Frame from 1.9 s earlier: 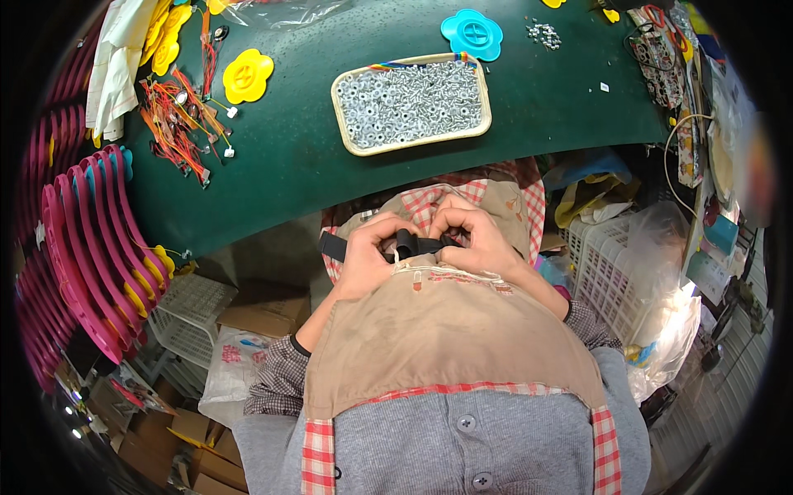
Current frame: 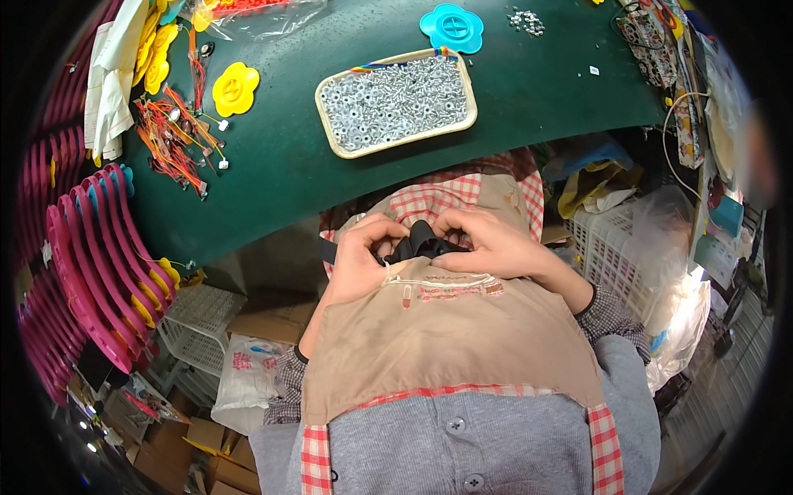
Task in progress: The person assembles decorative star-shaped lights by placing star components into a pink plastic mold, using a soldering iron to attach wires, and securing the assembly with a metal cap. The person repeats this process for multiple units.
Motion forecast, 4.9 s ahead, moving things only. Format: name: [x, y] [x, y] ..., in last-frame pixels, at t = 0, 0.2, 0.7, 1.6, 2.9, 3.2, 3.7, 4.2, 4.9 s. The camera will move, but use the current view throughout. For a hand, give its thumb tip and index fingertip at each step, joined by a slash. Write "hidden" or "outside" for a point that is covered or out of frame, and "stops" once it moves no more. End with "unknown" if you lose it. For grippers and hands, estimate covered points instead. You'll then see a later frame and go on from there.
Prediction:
pink crescent-shaped plastic panel: hidden hidden hidden hidden hidden hidden hidden outside [337, 17]
yellow plastic flower: [235, 89] [235, 89] [235, 89] [235, 89] [281, 102] [271, 96] stops
left hand: [419, 263]/[406, 236] [423, 267]/[409, 238] [404, 270]/[396, 242] [305, 231]/[329, 251] [286, 85]/[279, 71] [351, 8]/outside outside [152, 96]/[190, 49] [266, 62]/[217, 39]
right hand: [440, 265]/[437, 239] [438, 261]/[438, 236] [441, 262]/[444, 234] [502, 175]/[517, 180] outside outside unknown

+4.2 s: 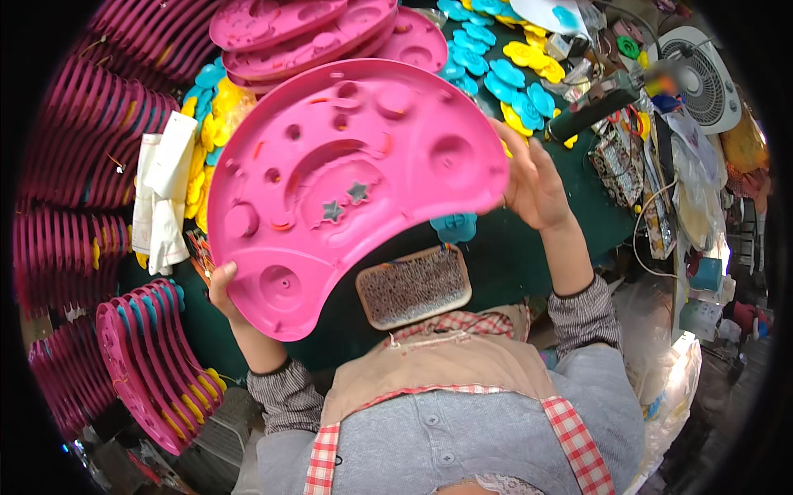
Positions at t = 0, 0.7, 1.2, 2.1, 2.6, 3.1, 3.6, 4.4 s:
pink crescent-shaped plastic panel: [347, 179] [365, 196] [352, 181] [322, 174] [377, 141] [379, 198] [374, 178] [375, 208]
left hand: [228, 268]/[249, 221] [312, 241]/[266, 205] [329, 214]/[294, 184] [321, 212]/[301, 190] [268, 224]/[247, 200] [299, 251]/[279, 235] [292, 223]/[273, 200] [307, 261]/[286, 241]
right hand: [526, 143]/[481, 126] [439, 208]/[441, 171] [445, 182]/[442, 159] [415, 273]/[416, 244] [491, 158]/[498, 118] [467, 202]/[478, 162] [469, 194]/[484, 156] [474, 210]/[482, 169]

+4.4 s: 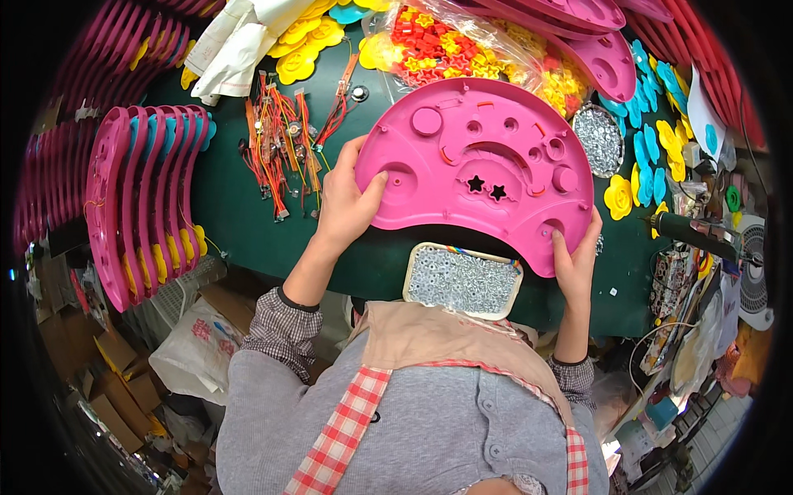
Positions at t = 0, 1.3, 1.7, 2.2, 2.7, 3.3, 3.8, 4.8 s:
pink crescent-shaped plastic panel: [483, 167] [496, 181] stops
red plastic star: hidden hidden hidden [466, 111] [488, 205] stops
yellow plastic star: hidden hidden hidden [524, 100] [502, 206] stops
left hand: [382, 173]/[371, 139] [399, 185]/[379, 134] [453, 70]/[457, 53] [446, 128]/[464, 118] [474, 205]/[487, 200] [441, 284]/[445, 276] [444, 289]/[450, 282] [476, 205]/[477, 197]
right hand: [558, 229]/[586, 200] [569, 234]/[592, 203] [526, 90]/[525, 75] [517, 107]/[524, 98] [502, 213]/[510, 209] [480, 297]/[486, 297] [506, 274]/[505, 264] [512, 210]/[517, 203]

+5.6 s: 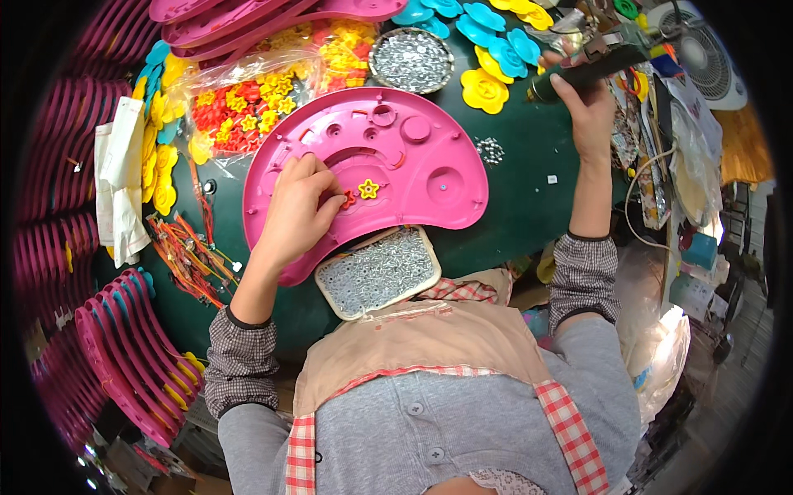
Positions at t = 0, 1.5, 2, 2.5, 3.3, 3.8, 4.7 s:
dark electric screwdriver: [592, 69] [606, 211] [578, 226] [566, 221] [602, 182] [615, 159] [601, 191]
left hand: [338, 200]/[333, 195] [343, 194]/[338, 179] [447, 211]/[443, 199] [442, 227]/[430, 210] [433, 230]/[419, 216] [453, 189]/[454, 173] [401, 192]/[399, 191]
right hand: [550, 84]/[562, 58] [571, 193]/[611, 153] [559, 223]/[597, 171] [505, 202]/[542, 164] [544, 157]/[572, 125] [554, 129]/[582, 113] [505, 180]/[529, 132]

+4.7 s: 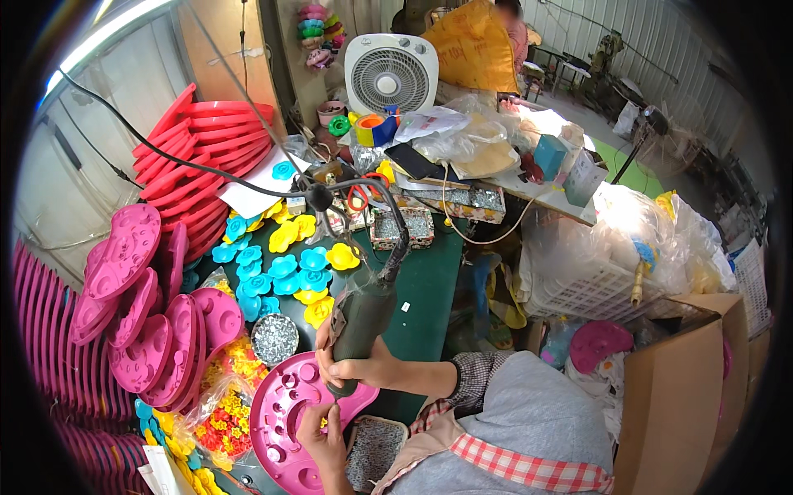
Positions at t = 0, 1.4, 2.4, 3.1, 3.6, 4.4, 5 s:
dark electric screwdriver: [359, 328] [289, 452] [297, 451] [310, 423] [309, 409] [278, 397] [300, 407]
orange circuit strip with wires: [232, 476] [232, 476] [232, 476] [232, 476] [215, 472] [261, 435] outside
left hand: [335, 407]/[333, 408] [375, 468]/[368, 473] [347, 467]/[336, 472] [321, 452]/[307, 459] [222, 478]/[225, 477] [259, 449]/[244, 440] outside/[159, 470]
right hand: [328, 373]/[316, 343] [293, 476]/[268, 460] [310, 472]/[282, 446] [312, 443]/[287, 416] [307, 433]/[283, 411] [298, 444]/[262, 424] [337, 455]/[284, 441]

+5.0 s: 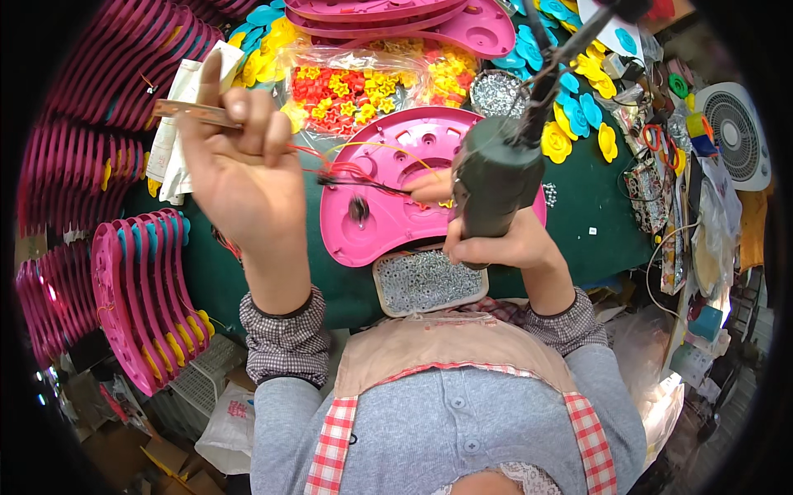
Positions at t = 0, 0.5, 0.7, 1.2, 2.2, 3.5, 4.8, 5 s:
dark electric screwdriver: [496, 183] [592, 227] [574, 218] [555, 210] [564, 274] [540, 212] [533, 195] [527, 193]
orange circuit strip with wires: [198, 114] [436, 186] [448, 199] [447, 200] [437, 198] [432, 204] stops
left hand: [167, 114]/[217, 51] [427, 196]/[426, 183] [445, 205]/[442, 194] [446, 208]/[442, 198] [442, 259]/[444, 243] [417, 211]/[415, 202] stops
right hand: [449, 259]/[423, 181] [523, 212]/[556, 172] [509, 205]/[541, 169] [490, 195]/[517, 166] [504, 268]/[529, 236] [468, 200]/[496, 165] [469, 187]/[487, 155] [458, 186]/[474, 159]

